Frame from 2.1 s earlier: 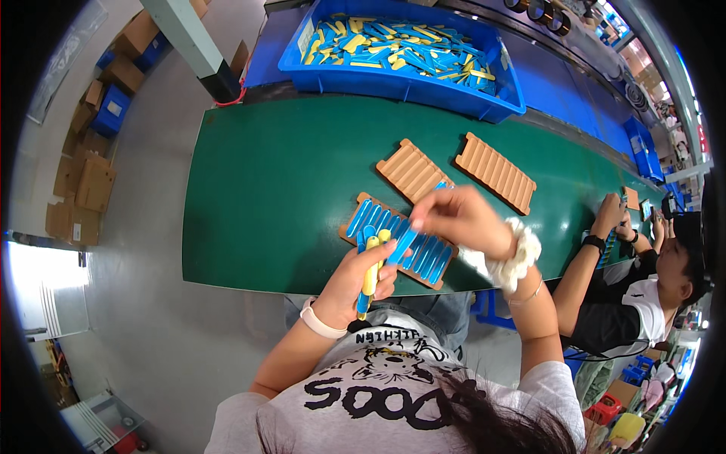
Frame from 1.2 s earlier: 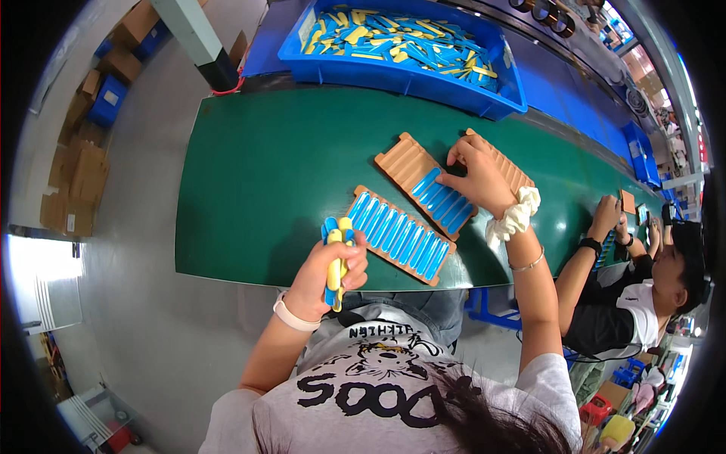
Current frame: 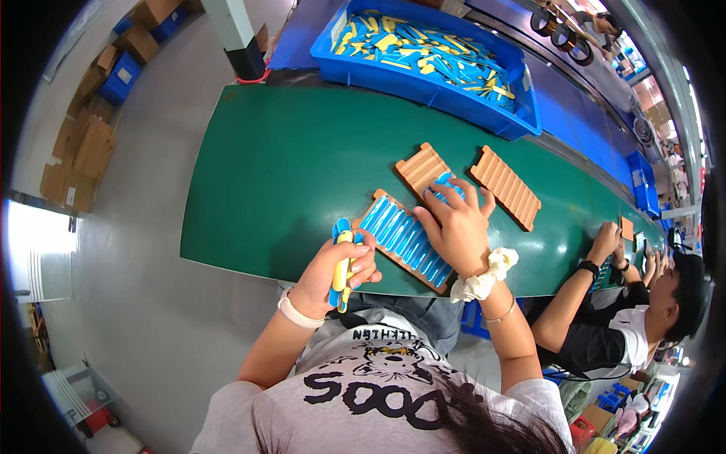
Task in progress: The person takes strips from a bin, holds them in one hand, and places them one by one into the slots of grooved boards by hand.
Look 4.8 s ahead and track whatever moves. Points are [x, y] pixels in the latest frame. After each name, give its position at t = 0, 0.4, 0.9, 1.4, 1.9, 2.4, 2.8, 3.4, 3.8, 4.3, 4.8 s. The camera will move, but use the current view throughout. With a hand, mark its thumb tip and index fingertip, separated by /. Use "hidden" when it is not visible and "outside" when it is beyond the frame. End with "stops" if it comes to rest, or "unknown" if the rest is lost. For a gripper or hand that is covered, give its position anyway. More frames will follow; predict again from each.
bunch of blue and yellow strips: [341, 264] [363, 284] [355, 273] [347, 258] [334, 263] [326, 266] [327, 270] [353, 264] [342, 252] [354, 262] [369, 275]
blue strip: hidden [375, 252] [382, 237] [374, 215] [385, 354] [447, 176] [430, 179] [425, 175] stops
blue strip: hidden hidden hidden hidden [356, 226] [345, 221] [347, 226] [419, 177] [426, 170] [419, 171] [419, 171]
left hand: [362, 246]/[368, 246] [391, 284]/[390, 281] [386, 254]/[395, 258] [375, 231]/[386, 238] [352, 243]/[366, 256] [343, 238]/[357, 251] [346, 243]/[360, 255] [379, 239]/[381, 250] [359, 230]/[374, 225] [371, 255]/[393, 239] [394, 265]/[412, 252]
right hand: [424, 205]/[433, 200] [383, 243]/[380, 240] [392, 225]/[386, 215] [413, 221]/[410, 214] [394, 347]/[366, 334] [445, 157]/[440, 163] [440, 164]/[447, 161] [422, 178]/[422, 170] [428, 169]/[441, 146] [397, 230]/[391, 223] [407, 232]/[406, 231]

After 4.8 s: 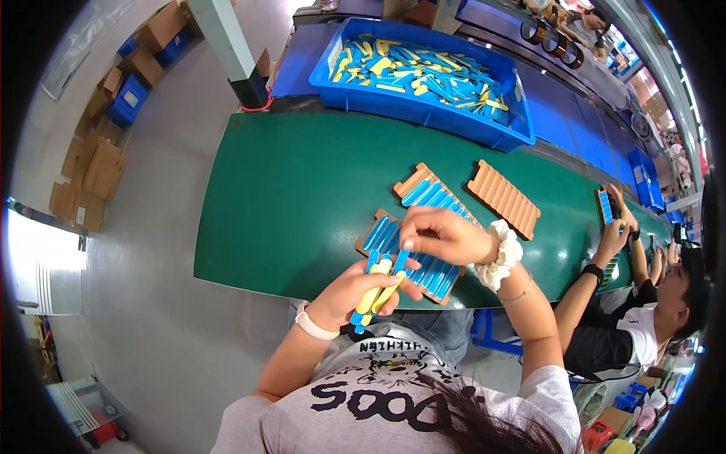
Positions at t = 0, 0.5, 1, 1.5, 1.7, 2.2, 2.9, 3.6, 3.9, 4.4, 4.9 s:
bunch of blue and yellow strips: [372, 291] [366, 279] [356, 272] [332, 263] [339, 262] stops
blue strip: [400, 262] [398, 240] [389, 238] [415, 182] [413, 185] [412, 185] [413, 184] [410, 161] [408, 150] [416, 176] [415, 185]
left hand: [395, 280]/[413, 267] [390, 263]/[405, 249] [379, 242]/[381, 257] [342, 229]/[351, 243] [350, 230]/[357, 244] stops
right hand: [406, 249]/[406, 248] [411, 217]/[406, 218] [399, 212]/[396, 214] [425, 167]/[433, 167] [423, 173]/[433, 172] [421, 176]/[430, 174] [419, 181]/[427, 172] [407, 192]/[409, 187] [430, 163]/[429, 161] [427, 164]/[428, 161] [416, 184]/[423, 167]

